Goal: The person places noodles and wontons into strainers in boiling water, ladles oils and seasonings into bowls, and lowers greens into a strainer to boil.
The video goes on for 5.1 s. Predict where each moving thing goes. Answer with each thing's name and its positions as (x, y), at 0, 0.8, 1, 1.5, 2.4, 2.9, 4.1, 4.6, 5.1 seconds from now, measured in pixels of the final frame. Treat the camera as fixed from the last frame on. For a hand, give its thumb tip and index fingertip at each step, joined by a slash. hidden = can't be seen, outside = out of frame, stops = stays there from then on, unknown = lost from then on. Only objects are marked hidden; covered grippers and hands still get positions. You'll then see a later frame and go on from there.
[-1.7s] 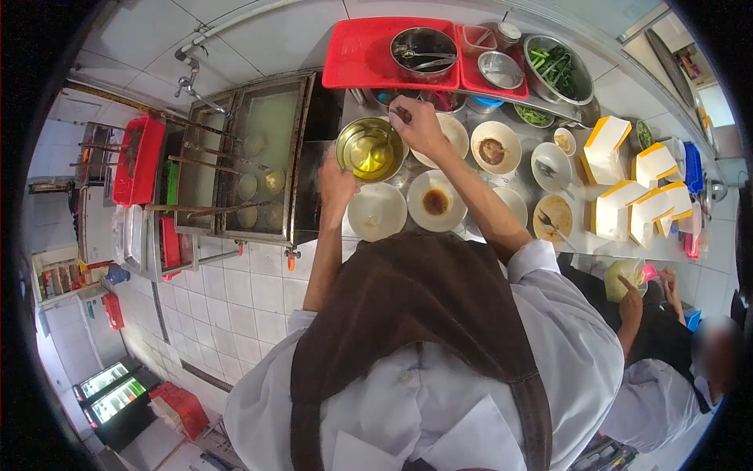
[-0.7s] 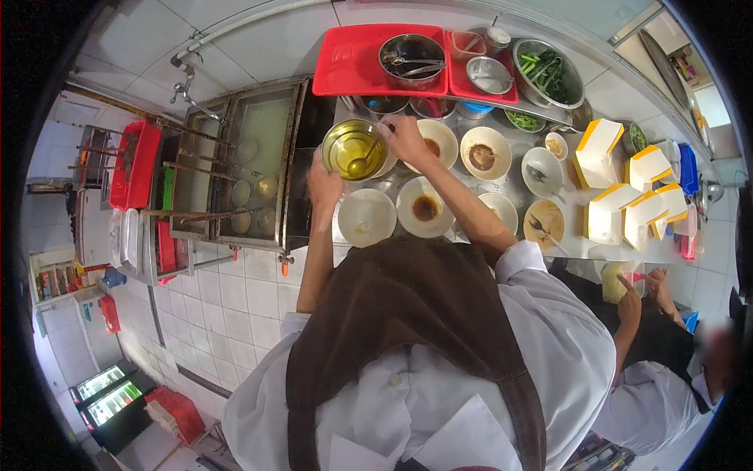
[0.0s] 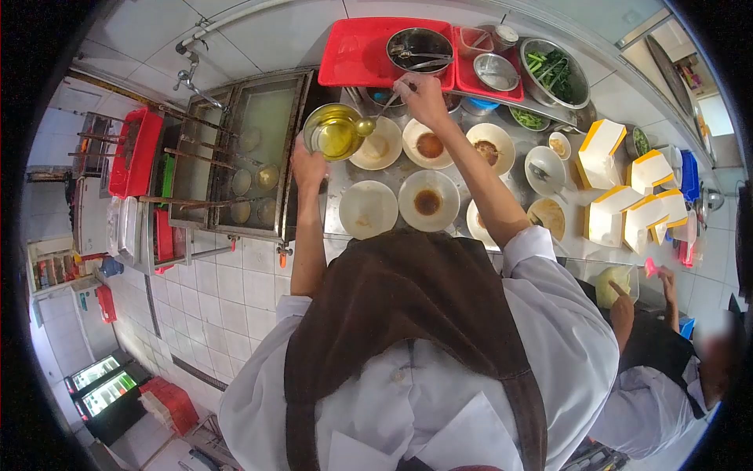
steel pot of yellow oil: (334, 132) (340, 141) (340, 133) (351, 42) (360, 40) stops
metal oil spoon: (379, 113) (353, 137) (355, 142) (369, 44) (371, 29) stops
steel pot of dark sauce: (419, 53) (419, 53) (419, 53) (419, 53) (422, 50) (390, 100) (328, 144) (330, 143) (353, 143)
wide-handled metal sauce spoon: (429, 62) (429, 62) (429, 62) (429, 62) (427, 50) (393, 101) (342, 142) (340, 142) (361, 155)
slim metal sauce spoon: (428, 55) (428, 55) (428, 55) (428, 55) hidden hidden (371, 131) (357, 138) (357, 146)
left hand: (317, 149)/(315, 131) (321, 161)/(321, 142) (319, 152)/(320, 132) (326, 53)/(329, 46) (394, 65)/(390, 47) (362, 116)/(355, 94) (313, 168)/(309, 150) (319, 166)/(314, 148) (336, 166)/(332, 150)
right hand: (397, 83)/(397, 86) (374, 129)/(371, 122) (390, 121)/(392, 113) (441, 53)/(454, 45) (455, 64)/(454, 57) (438, 100)/(433, 98) (409, 108)/(405, 111) (388, 115)/(385, 118) (378, 130)/(382, 126)

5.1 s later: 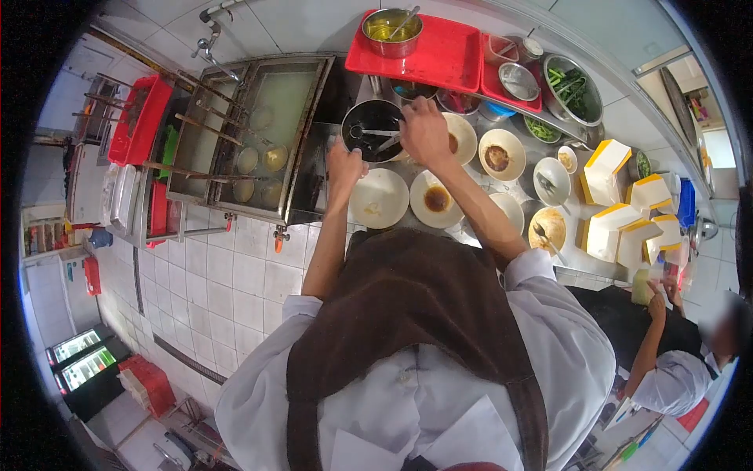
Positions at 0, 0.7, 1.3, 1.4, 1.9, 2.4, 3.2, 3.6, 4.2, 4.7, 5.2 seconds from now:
steel pot of dark sauce: (375, 131) (387, 130) (392, 119) (392, 117) (382, 114) (344, 118) (356, 116) (370, 123) (429, 81) (455, 49) (453, 47)
wide-handled metal sauce spoon: (384, 142) (394, 132) (402, 124) (401, 122) (397, 114) (357, 118) (372, 115) (385, 124) (444, 88) (466, 50) (464, 47)
slim metal sauce spoon: (381, 133) hidden hidden hidden (397, 128) (406, 118) (389, 113) (384, 141) (446, 101) (471, 57) (470, 54)
small steel bowl of white seasoning: (519, 81) (519, 81) (519, 81) (519, 81) (519, 81) (519, 81) (519, 81) (519, 81) (519, 81) (517, 80) (490, 118)
small metal seasoning spoon: (518, 84) (518, 84) (518, 84) (518, 84) (518, 84) (518, 84) (518, 84) (518, 84) (518, 84) (517, 82) (493, 117)
left hand: (355, 151)/(352, 135) (370, 149)/(368, 137) (372, 137)/(363, 113) (370, 136)/(360, 111) (361, 127)/(351, 105) (330, 140)/(323, 123) (339, 138)/(338, 121) (351, 146)/(348, 124) (398, 98)/(405, 84) (434, 53)/(432, 50) (463, 100)/(463, 96)
right hand: (404, 121)/(408, 117) (401, 116)/(401, 106) (428, 123)/(422, 114) (428, 122)/(423, 116) (416, 120)/(414, 120) (428, 113)/(425, 110) (422, 120)/(414, 109) (405, 135)/(404, 128) (528, 109)/(532, 108) (531, 93)/(533, 95) (513, 131)/(516, 123)

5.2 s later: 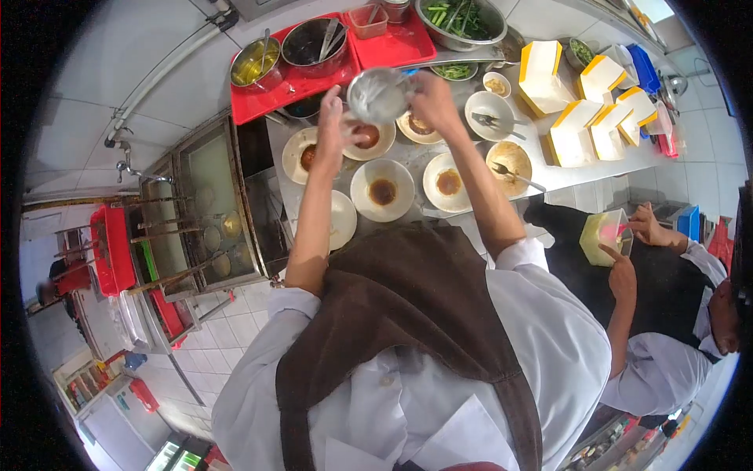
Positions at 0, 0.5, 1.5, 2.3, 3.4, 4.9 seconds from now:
small steel bowl of white seasoning: (379, 95) (319, 165) (275, 175) (275, 174) (316, 131) (393, 41)
small metal seasoning spoon: (380, 94) (321, 161) (298, 142) (288, 152) (324, 134) (396, 44)
clear plastic sauce tub: (368, 20) (368, 20) (368, 20) (368, 20) (368, 20) (363, 3)
thin metal condiment spoon: (373, 15) (373, 15) (373, 15) (373, 15) (373, 15) outside
left hand: (335, 99)/(341, 91) (295, 167)/(298, 156) (256, 185)/(257, 180) (255, 181)/(253, 176) (289, 137)/(291, 133) outside
right hand: (408, 95)/(410, 84) (331, 145)/(335, 137) (307, 128)/(311, 128) (300, 138)/(299, 134) (330, 117)/(338, 110) (414, 17)/(424, 12)

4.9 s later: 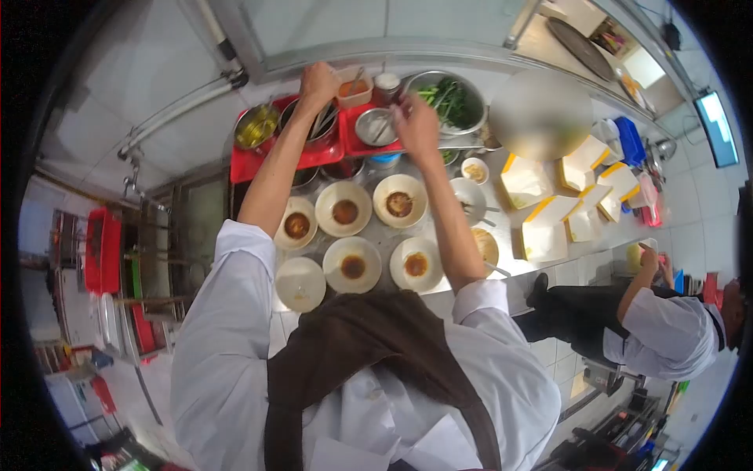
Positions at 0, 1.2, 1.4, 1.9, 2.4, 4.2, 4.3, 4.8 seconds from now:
clear plastic sauce tub: (353, 88) (269, 225) (269, 222) (258, 223) (268, 222) hidden (361, 99) (360, 97)
thin metal condiment spoon: (356, 80) (276, 221) (277, 220) (282, 211) (268, 216) hidden (367, 100) hidden
seasoning shaker with white top: (386, 88) (386, 88) (386, 88) (386, 88) (386, 88) hidden (394, 95) (305, 219)
left hand: (340, 79)/(328, 78) (257, 226)/(256, 217) (258, 224)/(255, 215) (249, 227)/(244, 219) (256, 225)/(252, 216) unknown
right hand: (391, 110)/(403, 104) (284, 210)/(285, 205) (285, 212)/(291, 208) (296, 198)/(300, 201) (282, 208)/(285, 202) unknown

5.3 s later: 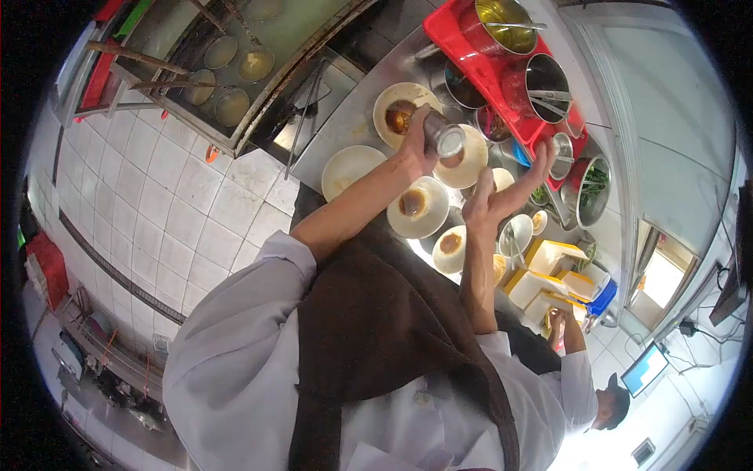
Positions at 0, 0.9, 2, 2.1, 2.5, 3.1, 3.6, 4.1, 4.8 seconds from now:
steel pot of yellow oil: (501, 25) (501, 25) (501, 25) (501, 25) (501, 25) (500, 26) (495, 55) (380, 165) (350, 185)
metal oil spoon: (515, 26) (515, 26) (515, 26) (515, 26) (515, 26) (516, 28) (470, 82) (396, 176) (352, 196)
seasoning shaker with white top: (442, 134) (488, 165) (570, 146) (606, 150) (600, 136) (594, 131) (604, 141) (592, 152) (592, 152)
left hand: (428, 106)/(443, 116) (502, 164)/(499, 147) (409, 142)/(413, 123) (391, 135)/(393, 117) (410, 73)/(401, 53) (494, 25)/(494, 31) (496, 31)/(493, 25) (350, 180)/(355, 145) (321, 184)/(336, 145)
right hand: (465, 153)/(513, 129) (486, 187)/(517, 141) (577, 156)/(611, 146) (605, 158)/(634, 157) (604, 139)/(625, 135) (592, 141)/(612, 134) (602, 144)/(613, 142) (420, 174)/(435, 170) (383, 206)/(383, 203)

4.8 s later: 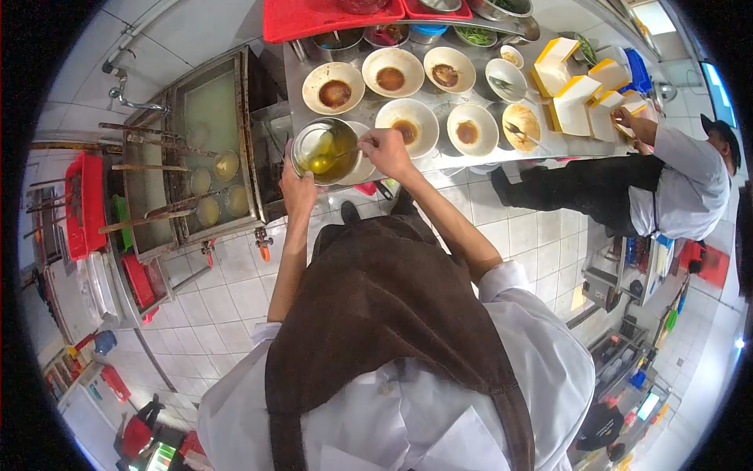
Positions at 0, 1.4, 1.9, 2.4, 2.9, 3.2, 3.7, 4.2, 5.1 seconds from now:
steel pot of yellow oil: (325, 151) (311, 139) (308, 139) (300, 132) (291, 62) (288, 2) outside (300, 1) (300, 1)
metal oil spoon: (335, 157) (328, 138) (342, 136) (329, 127) (294, 73) (295, 1) hidden hidden hidden
steel pot of dark sauce: outside outside outside outside outside outside outside (375, 20) (337, 114)
wide-handled metal sauce spoon: outside outside outside outside outside outside outside (384, 12) (355, 105)
slim metal sauce spoon: outside outside outside outside outside outside outside (394, 19) (358, 120)
left hand: (309, 170)/(292, 140) (291, 165)/(277, 138) (290, 167)/(277, 138) (283, 161)/(273, 132) (266, 85)/(271, 68) (271, 11)/(277, 7) (287, 6)/(270, 5) (348, 23)/(333, 23) (307, 130)/(288, 118)
right hand: (361, 142)/(362, 142) (357, 133)/(356, 127) (383, 122)/(381, 122) (367, 120)/(364, 115) (379, 68)/(379, 63) outside outside (412, 27)/(416, 35) (383, 106)/(383, 98)

